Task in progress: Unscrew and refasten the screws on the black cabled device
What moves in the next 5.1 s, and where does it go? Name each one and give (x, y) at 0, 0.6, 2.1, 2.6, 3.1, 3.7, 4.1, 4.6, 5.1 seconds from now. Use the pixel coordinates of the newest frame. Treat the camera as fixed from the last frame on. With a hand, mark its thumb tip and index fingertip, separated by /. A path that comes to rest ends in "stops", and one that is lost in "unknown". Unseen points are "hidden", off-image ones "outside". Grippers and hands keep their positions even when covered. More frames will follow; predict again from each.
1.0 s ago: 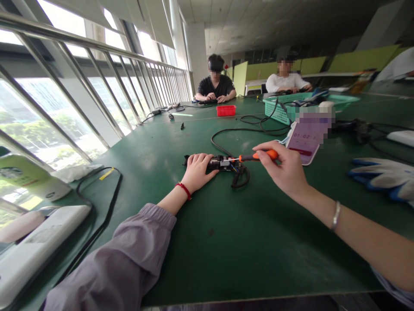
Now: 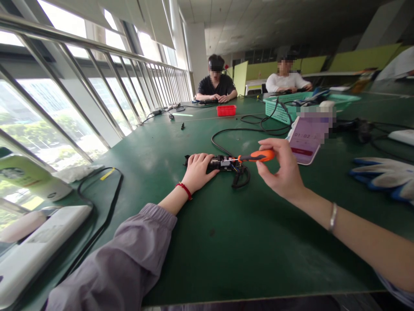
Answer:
orange and black screwdriver: (256, 156) (257, 160) (258, 167) (258, 168) (257, 168) (259, 165) (259, 165) (259, 164) (257, 156)
right hand: (256, 163)/(258, 148) (254, 158)/(254, 151) (249, 165)/(255, 145) (246, 167)/(250, 154) (248, 166)/(254, 149) (249, 164)/(252, 152) (249, 164)/(254, 150) (249, 164)/(254, 153) (248, 166)/(258, 144)

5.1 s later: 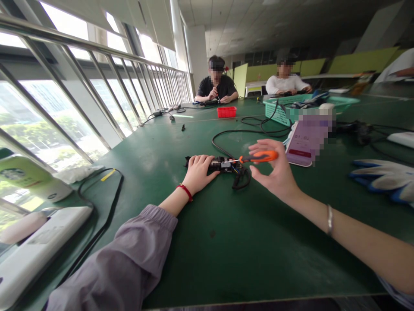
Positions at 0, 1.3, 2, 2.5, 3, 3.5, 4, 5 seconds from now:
orange and black screwdriver: (258, 158) (258, 159) (259, 169) (259, 168) (259, 168) (258, 163) (267, 156) (264, 159)
right hand: (249, 168)/(258, 146) (250, 168)/(261, 140) (249, 168)/(254, 148) (248, 168)/(251, 153) (249, 168)/(253, 147) (251, 168)/(254, 158) (261, 160)/(266, 155) (259, 162)/(263, 157)

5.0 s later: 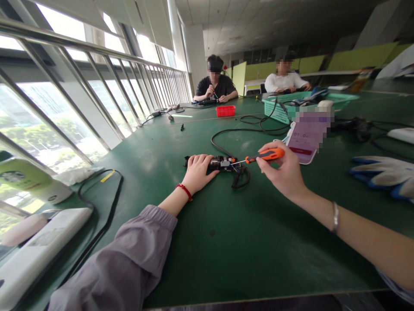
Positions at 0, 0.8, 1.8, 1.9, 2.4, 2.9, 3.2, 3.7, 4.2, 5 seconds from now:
orange and black screwdriver: (263, 157) (262, 157) (263, 167) (263, 165) (263, 167) (257, 174) (243, 193) stops
black cabled device: (212, 163) (212, 163) (212, 163) (212, 163) (213, 163) (210, 165) (206, 166) (140, 161) (132, 160) (187, 157)
left hand: (217, 171)/(215, 159) (217, 171)/(215, 158) (218, 170)/(215, 159) (218, 170)/(215, 159) (218, 170)/(215, 158) (219, 169)/(212, 162) (211, 168)/(205, 164) (150, 162)/(141, 160) (138, 160)/(129, 157) (191, 161)/(189, 153)
right hand: (257, 161)/(261, 156) (257, 161)/(260, 156) (253, 163)/(260, 148) (255, 160)/(257, 156) (253, 165)/(255, 153) (249, 176)/(245, 161) (240, 203)/(233, 200) (237, 205)/(232, 202) stops

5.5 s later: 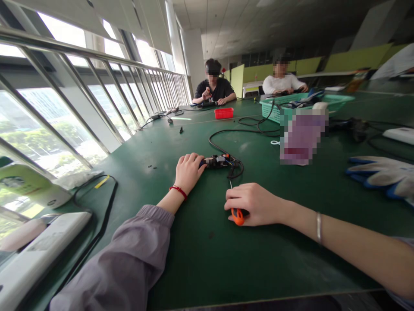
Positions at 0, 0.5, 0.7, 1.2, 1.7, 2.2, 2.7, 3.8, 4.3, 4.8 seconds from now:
orange and black screwdriver: (235, 209) (237, 203) (236, 203) (237, 203) (237, 203) (239, 210) (243, 210) (239, 183) stops
left hand: (206, 165)/(204, 158) (175, 158)/(175, 154) (147, 167)/(151, 160) (158, 172)/(162, 174) (200, 181)/(203, 184) (214, 179)/(215, 180) (214, 179)/(216, 179) (215, 159)/(219, 159) (215, 159)/(220, 158) (212, 163)/(222, 157)
right hand: (231, 218)/(229, 211) (231, 214)/(228, 209) (232, 213)/(228, 209) (232, 214)/(227, 208) (232, 213)/(228, 208) (232, 216)/(226, 213) (234, 216)/(231, 214) (234, 189)/(229, 187) (235, 191)/(228, 188) (234, 193)/(228, 190)

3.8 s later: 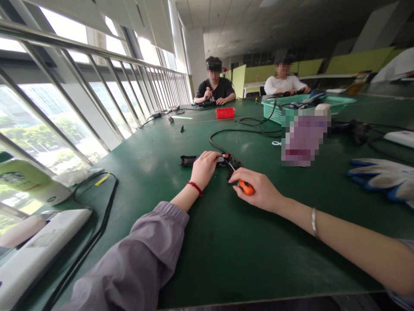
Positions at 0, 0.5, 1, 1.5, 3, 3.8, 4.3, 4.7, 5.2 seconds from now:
orange and black screwdriver: (241, 182) (241, 184) (241, 185) (247, 176) (259, 171) (259, 172) (259, 177) (261, 170) (264, 158)
left hand: (217, 158)/(221, 158) (217, 158)/(222, 157) (214, 162)/(224, 157) (216, 178)/(220, 178) (222, 168)/(223, 167) (223, 167)/(223, 167) (220, 170)/(223, 169) (207, 170)/(206, 156) (207, 168)/(203, 162)
right hand: (237, 189)/(231, 186) (237, 191)/(231, 187) (237, 192)/(230, 189) (240, 180)/(235, 179) (257, 158)/(250, 169) (252, 164)/(247, 173) (247, 179)/(242, 182) (251, 169)/(246, 170) (261, 153)/(263, 153)

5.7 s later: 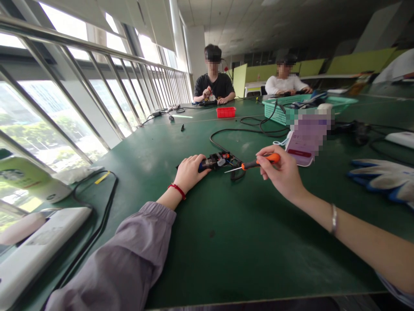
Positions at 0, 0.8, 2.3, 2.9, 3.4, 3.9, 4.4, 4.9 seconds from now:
orange and black screwdriver: (258, 163) (264, 160) (258, 162) (259, 170) (257, 169) (257, 167) (259, 172) (258, 172)
right hand: (257, 159)/(259, 159) (262, 159)/(274, 156) (255, 167)/(259, 153) (249, 169)/(252, 163) (249, 172)/(250, 162) (251, 172)/(255, 155) (249, 172)/(252, 161) (248, 172)/(250, 164)

